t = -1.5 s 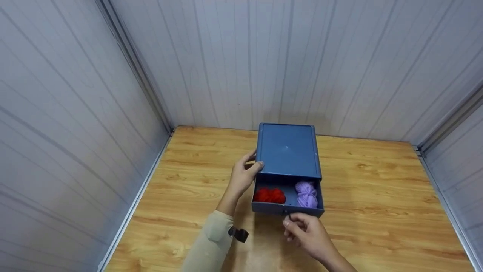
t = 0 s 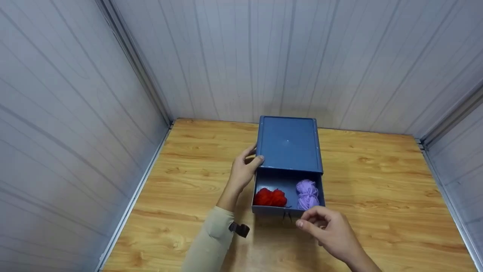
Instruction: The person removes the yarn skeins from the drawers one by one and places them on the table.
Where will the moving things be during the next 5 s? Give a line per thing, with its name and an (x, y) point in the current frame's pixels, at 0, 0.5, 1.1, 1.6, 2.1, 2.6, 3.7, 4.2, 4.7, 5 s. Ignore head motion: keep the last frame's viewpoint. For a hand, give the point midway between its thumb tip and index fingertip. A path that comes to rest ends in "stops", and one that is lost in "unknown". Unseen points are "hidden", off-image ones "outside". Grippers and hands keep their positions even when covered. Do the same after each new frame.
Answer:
red yarn skein: (270, 198) (270, 198) (270, 198) (270, 198) (270, 198) (270, 199) (273, 194) (287, 187) (303, 181) (317, 177)
right hand: (297, 221) (299, 201) (283, 189) (275, 191) (271, 196) (273, 199) (272, 193) (288, 185) (304, 182) (318, 176)

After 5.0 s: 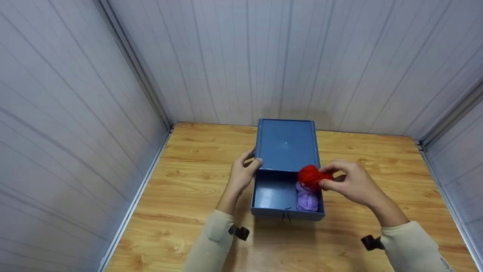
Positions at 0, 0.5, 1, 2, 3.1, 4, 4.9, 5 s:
red yarn skein: (315, 178) (334, 172) (341, 179) (339, 189) (338, 194) (338, 194) hidden hidden
right hand: (316, 177) (336, 170) (342, 177) (340, 188) (342, 183) (331, 175) (305, 189) (304, 189)

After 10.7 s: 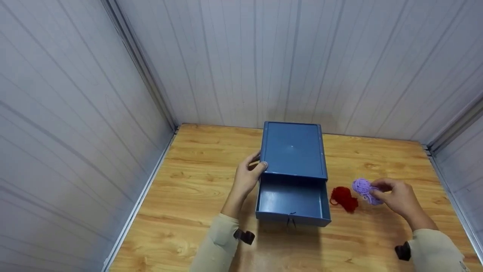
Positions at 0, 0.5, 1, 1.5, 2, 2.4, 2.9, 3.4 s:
purple yarn skein: (368, 191) (368, 195) (369, 200) stops
right hand: (368, 188) (370, 192) (370, 197) (370, 197) (373, 192) (371, 191) (362, 191) (349, 192)

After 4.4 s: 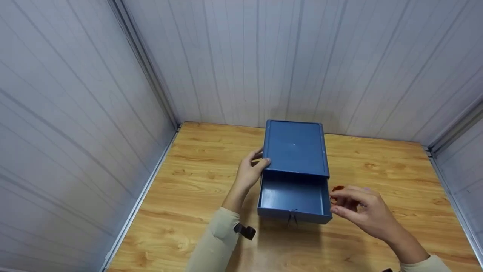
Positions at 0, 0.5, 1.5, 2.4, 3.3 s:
right hand: (330, 202) (321, 214) (304, 231) (290, 233) (288, 224)

